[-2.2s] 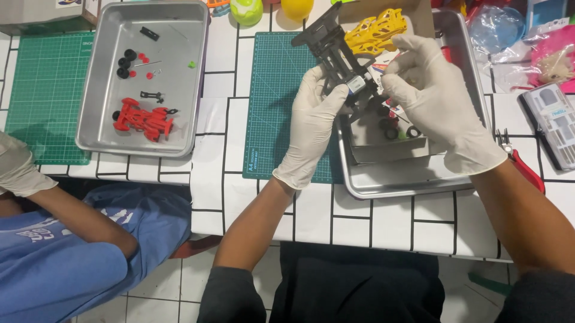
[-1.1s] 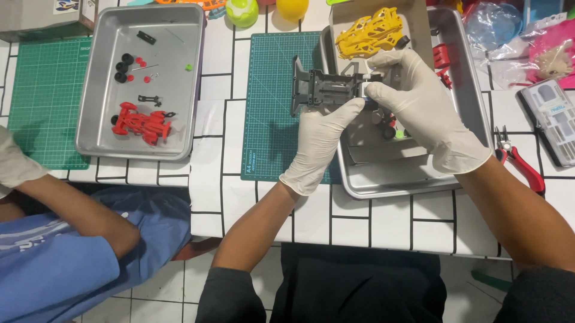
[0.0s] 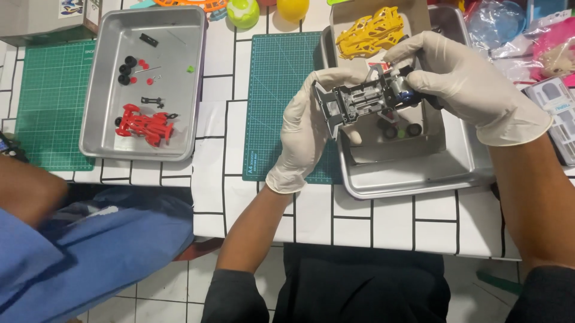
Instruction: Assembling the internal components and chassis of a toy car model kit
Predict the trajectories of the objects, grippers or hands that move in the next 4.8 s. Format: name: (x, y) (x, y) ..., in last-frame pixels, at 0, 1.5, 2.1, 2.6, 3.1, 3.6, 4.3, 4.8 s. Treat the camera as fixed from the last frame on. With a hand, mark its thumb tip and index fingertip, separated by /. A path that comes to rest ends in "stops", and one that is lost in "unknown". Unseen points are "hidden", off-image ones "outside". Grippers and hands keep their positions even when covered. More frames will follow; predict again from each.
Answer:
black toy car chassis: (361, 99) (371, 120) (364, 120) (355, 114) (354, 119) (357, 119) (354, 118) (351, 122)
small silver and blue motor: (402, 92) (374, 93) (367, 95) (356, 87) (358, 87) (359, 89) (358, 85) (357, 92)
left hand: (307, 89)/(346, 76) (359, 103)/(366, 88) (355, 98)/(357, 90) (343, 91)/(341, 82) (347, 96)/(346, 81) (348, 94)/(346, 86) (346, 94)/(345, 77) (353, 94)/(357, 83)
right hand: (406, 78)/(390, 57) (376, 91)/(374, 47) (383, 75)/(375, 38) (375, 85)/(374, 70) (361, 96)/(363, 76) (357, 98)/(360, 78) (365, 90)/(362, 73) (367, 93)/(367, 83)

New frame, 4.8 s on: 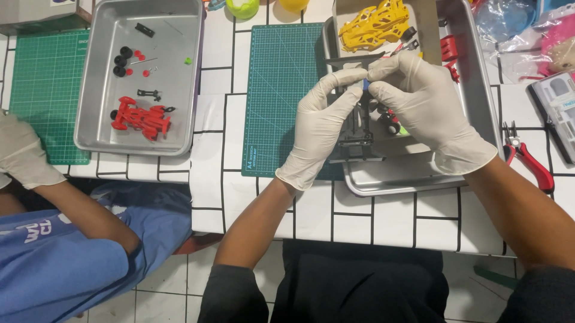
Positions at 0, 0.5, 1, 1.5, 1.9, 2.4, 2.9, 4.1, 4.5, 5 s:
small silver and blue motor: (363, 85) (362, 86) (362, 88) (361, 87) (361, 89) (362, 88) (362, 91) (372, 96) stops
left hand: (359, 88)/(364, 76) (360, 89)/(360, 78) (358, 91)/(358, 82) (358, 90)/(359, 77) (360, 91)/(360, 80) (359, 91)/(360, 79) (359, 93)/(360, 82) (367, 99)/(368, 88) stops
right hand: (373, 86)/(374, 76) (364, 95)/(367, 81) (366, 95)/(370, 85) (373, 94)/(374, 72) (367, 95)/(370, 83) (372, 97)/(370, 76) (374, 88)/(375, 79) (390, 89)/(393, 86) (378, 89)/(395, 85) (384, 85)/(398, 83)

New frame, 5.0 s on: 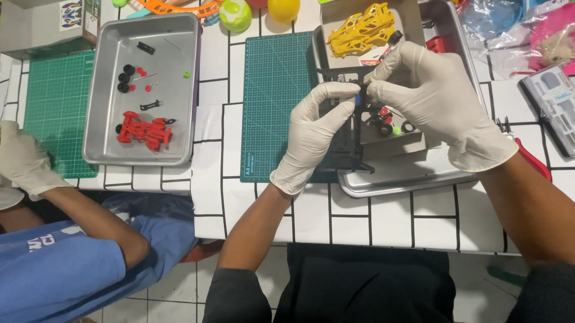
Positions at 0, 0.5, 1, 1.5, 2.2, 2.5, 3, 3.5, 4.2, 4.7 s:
black toy car chassis: (350, 124) (346, 122) (349, 119) (342, 114) (347, 115) (352, 110) (355, 111) (354, 113) (355, 114) (353, 105)
small silver and blue motor: (357, 100) (351, 97) (348, 96) (342, 92) (345, 97) (351, 91) (352, 93) (352, 94) (353, 96) (353, 87)
left hand: (352, 103)/(353, 92) (345, 97)/(349, 89) (349, 96)/(327, 49) (337, 91)/(313, 41) (332, 92)/(294, 39) (338, 102)/(302, 43) (341, 101)/(322, 51) (340, 97)/(337, 76) (338, 98)/(335, 78) (353, 106)/(342, 68)
right hand: (368, 88)/(380, 87) (362, 93)/(363, 86) (357, 97)/(368, 86) (362, 85)/(361, 76) (357, 94)/(372, 88) (363, 85)/(377, 79) (361, 88)/(364, 78) (361, 89)/(360, 72) (361, 90)/(356, 67) (366, 84)/(361, 61)

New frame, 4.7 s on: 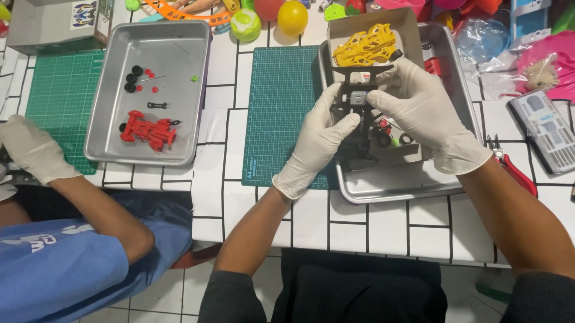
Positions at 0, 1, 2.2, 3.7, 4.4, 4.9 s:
black toy car chassis: (358, 114) (345, 111) (340, 108) (325, 98) stops
small silver and blue motor: (358, 98) (346, 95) (340, 94) (322, 83) stops
left hand: (357, 115)/(348, 79) (342, 100)/(335, 80) (339, 98)/(327, 73) (319, 88)/(304, 69) (320, 93)/(303, 71) (321, 90)/(307, 72)
right hand: (371, 95)/(367, 73) (387, 81)/(392, 56) (415, 96)/(414, 104) (401, 110)/(397, 106) (398, 135)/(415, 141) (392, 130)/(406, 135)

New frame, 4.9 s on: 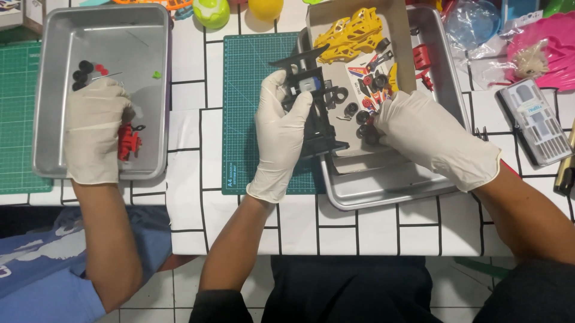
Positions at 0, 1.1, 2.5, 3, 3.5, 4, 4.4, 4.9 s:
black toy car chassis: (313, 103) (330, 123) (320, 156) (318, 160) (318, 167) (336, 163) stops
small silver and blue motor: (309, 85) (334, 96) (333, 110) (333, 113) hidden hidden hidden hidden
small green gear: hidden hidden (328, 99) (330, 101) (321, 124) (322, 132) (323, 128) (322, 128)
thin metal axle: hidden hidden (344, 120) (341, 115) (338, 129) (335, 137) stops
left hand: (306, 92)/(290, 70) (325, 100)/(313, 90) (318, 114)/(318, 116) (321, 115)/(323, 113) (313, 136)/(318, 138) (316, 145)/(321, 144) (322, 140)/(326, 141) (325, 140)/(324, 142)
right hand: (383, 128)/(398, 132) (392, 122)/(402, 122) (377, 121)/(359, 133) (362, 113)/(352, 114) (371, 112)/(351, 119) (364, 119)/(349, 127) (375, 117)/(353, 124) (366, 116)/(353, 122)

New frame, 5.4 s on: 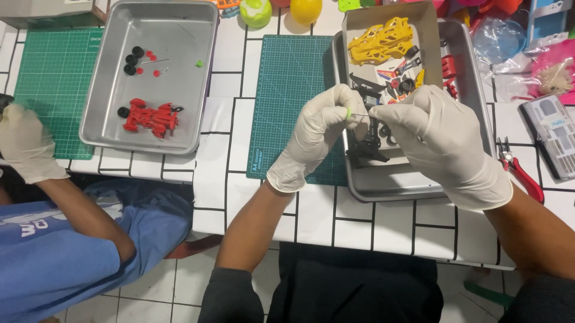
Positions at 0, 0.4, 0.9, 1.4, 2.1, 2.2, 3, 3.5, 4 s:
small green gear: (349, 113) (365, 122) (373, 114) (376, 122) (379, 129) (378, 128) (373, 118) (374, 123) (376, 125)
thin metal axle: (360, 115) (371, 121) (378, 115) (380, 123) hidden hidden (382, 121) (379, 123) (380, 126)
left hand: (353, 114)/(350, 120) (366, 121)/(365, 121) (373, 121)/(376, 105) (377, 132)/(378, 116) (391, 135)/(389, 121) (388, 135)/(385, 117) (373, 124)/(375, 109) (375, 130)/(376, 114) (377, 134)/(378, 118)
right hand: (393, 106)/(378, 102) (380, 120)/(375, 115) (390, 107)/(385, 109) (392, 115)/(390, 118) (393, 120)/(386, 130) (396, 121)/(388, 132) (400, 109)/(396, 114) (400, 109)/(395, 117) (398, 111)/(399, 124)

